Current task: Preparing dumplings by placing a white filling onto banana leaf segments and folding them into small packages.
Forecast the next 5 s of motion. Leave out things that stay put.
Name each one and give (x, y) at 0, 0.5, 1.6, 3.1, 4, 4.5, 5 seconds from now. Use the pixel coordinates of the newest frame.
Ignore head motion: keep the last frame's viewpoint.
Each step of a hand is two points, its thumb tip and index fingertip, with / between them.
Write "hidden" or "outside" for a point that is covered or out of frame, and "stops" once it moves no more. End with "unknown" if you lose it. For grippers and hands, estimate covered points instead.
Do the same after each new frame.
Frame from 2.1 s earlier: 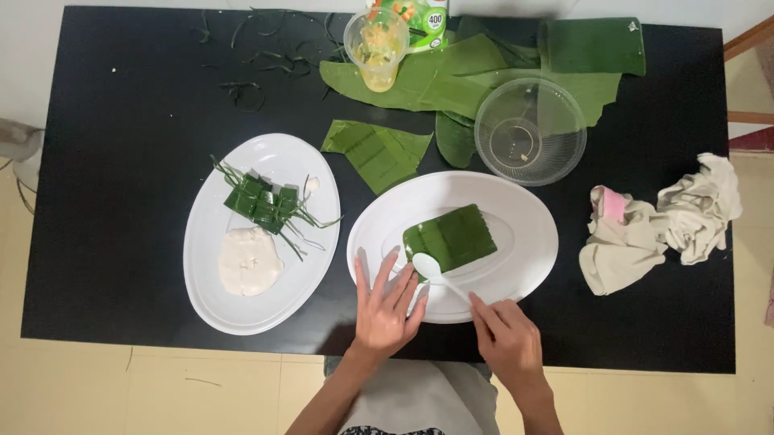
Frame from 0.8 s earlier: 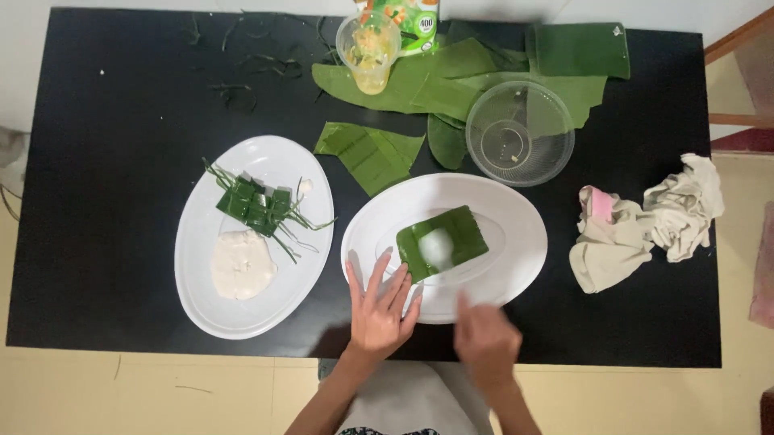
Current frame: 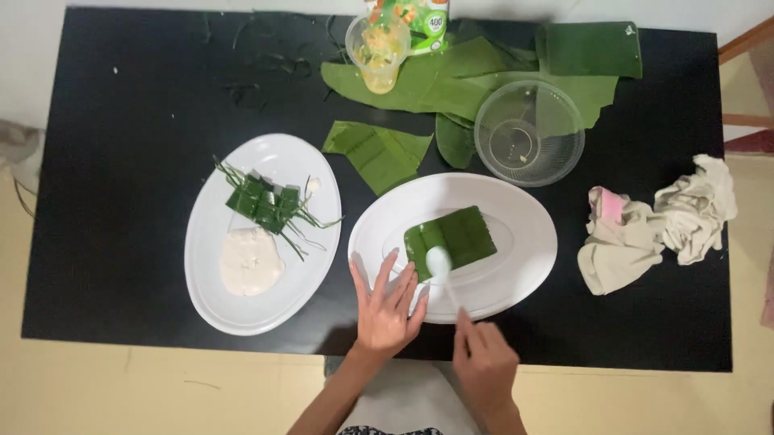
white plastic spoon: (447, 283) (444, 273) (425, 267) (539, 167) (536, 159) stops
left hand: (426, 289)/(417, 278) (427, 290)/(420, 278) (429, 288)/(420, 277) (420, 296)/(414, 282) (437, 288)/(406, 258) (426, 282)/(404, 260) (408, 276)/(404, 265)
right hand: (472, 317)/(471, 319) (465, 305)/(464, 301) (452, 302)/(453, 302) (562, 186)/(563, 180) (462, 225)/(480, 224) (487, 248)/(494, 243) (471, 250)/(483, 238)

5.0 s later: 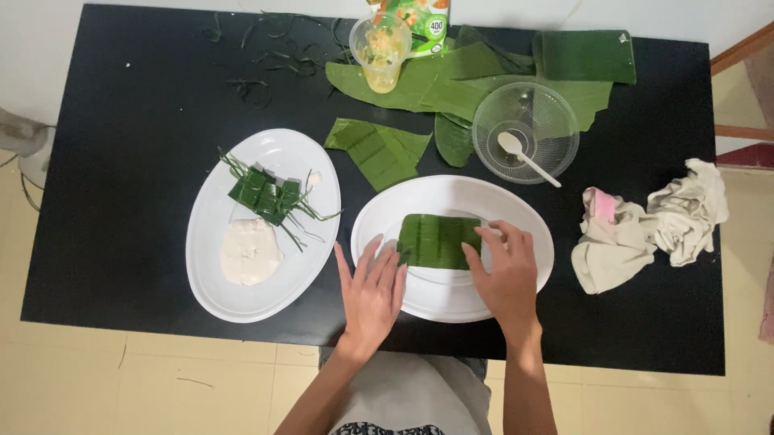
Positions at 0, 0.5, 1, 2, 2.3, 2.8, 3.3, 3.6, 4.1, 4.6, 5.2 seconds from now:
rectangular banana leaf piece: (440, 242) (440, 242) (440, 242) (440, 242) (440, 242) (446, 244) (437, 234) (436, 244) (436, 243) (427, 228) (433, 243)
small white dough piece: (314, 179) (314, 179) (308, 182) (322, 172) (393, 209) (511, 269) (466, 256) (440, 250) (432, 246) (437, 223) (433, 238)
left hand: (405, 266)/(400, 256) (273, 314)/(298, 288) (222, 288)/(219, 281) (349, 276)/(345, 262) (421, 247)/(407, 211) (426, 242)/(425, 216) (413, 223)/(413, 208) (424, 224)/(421, 217) (410, 204)/(424, 209) (389, 215)/(407, 211) (433, 225)/(433, 225)
right hand: (466, 244)/(478, 232) (367, 235)/(373, 224) (310, 185)/(310, 177) (324, 179)/(328, 175) (466, 224)/(480, 198) (504, 274)/(514, 264) (468, 263)/(469, 250) (445, 252)/(447, 241) (433, 252)/(450, 211) (436, 240)/(454, 229) (434, 240)/(440, 237)

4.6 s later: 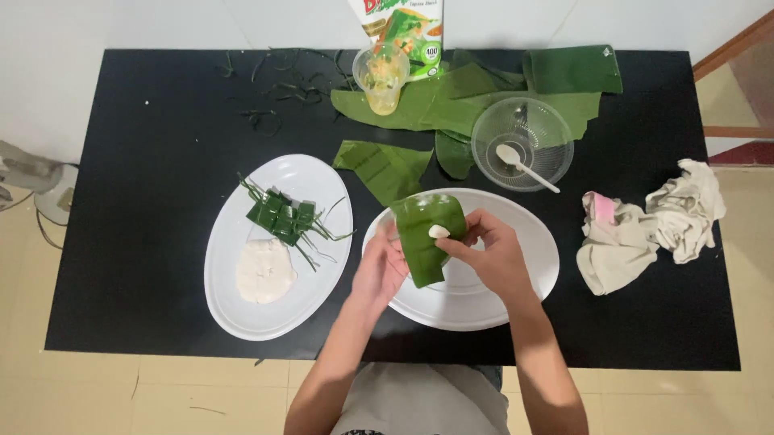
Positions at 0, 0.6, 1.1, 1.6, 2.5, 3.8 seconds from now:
rectangular banana leaf piece: (429, 238) (435, 252) (440, 256) (436, 258) (432, 263) (428, 261)
small white dough piece: (438, 232) (435, 247) (437, 247) (436, 245) (432, 252) (428, 251)
left hand: (392, 227)/(409, 223) (434, 235)/(435, 234) (446, 254)/(443, 242) (449, 251)/(444, 244) (430, 251)/(427, 250) (432, 248)/(431, 249)
right hand: (438, 248)/(455, 237) (437, 248)/(442, 245) (440, 245)/(438, 246) (447, 236)/(440, 243) (440, 249)/(442, 250) (429, 255)/(431, 247)

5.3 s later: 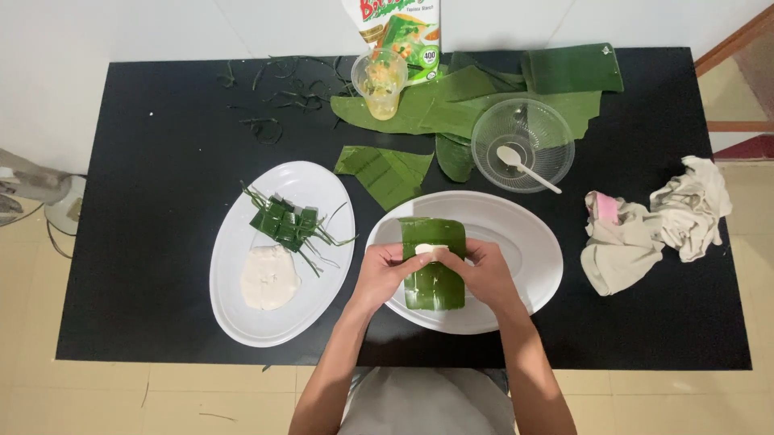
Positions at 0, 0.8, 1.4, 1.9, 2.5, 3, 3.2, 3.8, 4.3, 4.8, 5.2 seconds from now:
rectangular banana leaf piece: (433, 263) (434, 265) (433, 261) (433, 263) (432, 263) (430, 263) (429, 267) (420, 263) (422, 266) (410, 267) (328, 305)
small white dough piece: (431, 250) (432, 252) (431, 253) (430, 253) (430, 253) (429, 256) (430, 258) (419, 252) (419, 252) (409, 254) (321, 294)
left hand: (435, 257)/(433, 261) (433, 262)/(433, 256) (426, 260)/(428, 255) (434, 258)/(434, 252) (438, 267)/(434, 252) (417, 251)/(418, 264) (420, 251)/(416, 266) (385, 225)/(407, 242) (357, 237)/(414, 227) (357, 244)/(408, 232) (274, 294)/(298, 278)
right hand: (432, 253)/(433, 254) (445, 250)/(436, 251) (445, 251)/(437, 246) (443, 253)/(437, 245) (439, 253)/(436, 249) (442, 249)/(437, 253) (439, 251)/(436, 254) (451, 240)/(438, 253) (449, 240)/(441, 251) (406, 290)/(403, 248) (395, 235)/(397, 222)

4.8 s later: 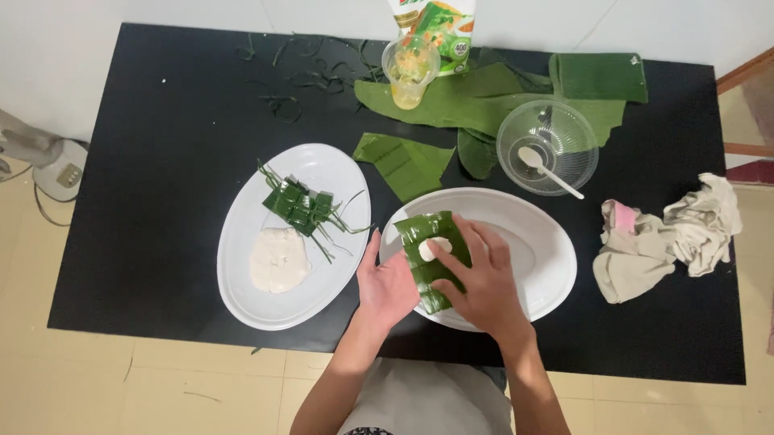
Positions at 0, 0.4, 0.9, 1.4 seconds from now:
rectangular banana leaf piece: (434, 261) (348, 293) (193, 314) (209, 302)
small white dough piece: (434, 248) (341, 281) (178, 311) (197, 298)
left hand: (379, 233)/(432, 225) (293, 277)/(318, 263) (113, 343)/(166, 298) (147, 320)/(181, 284)
right hand: (432, 283)/(431, 241) (423, 227)/(425, 213) (294, 271)/(293, 266) (294, 270)/(302, 263)

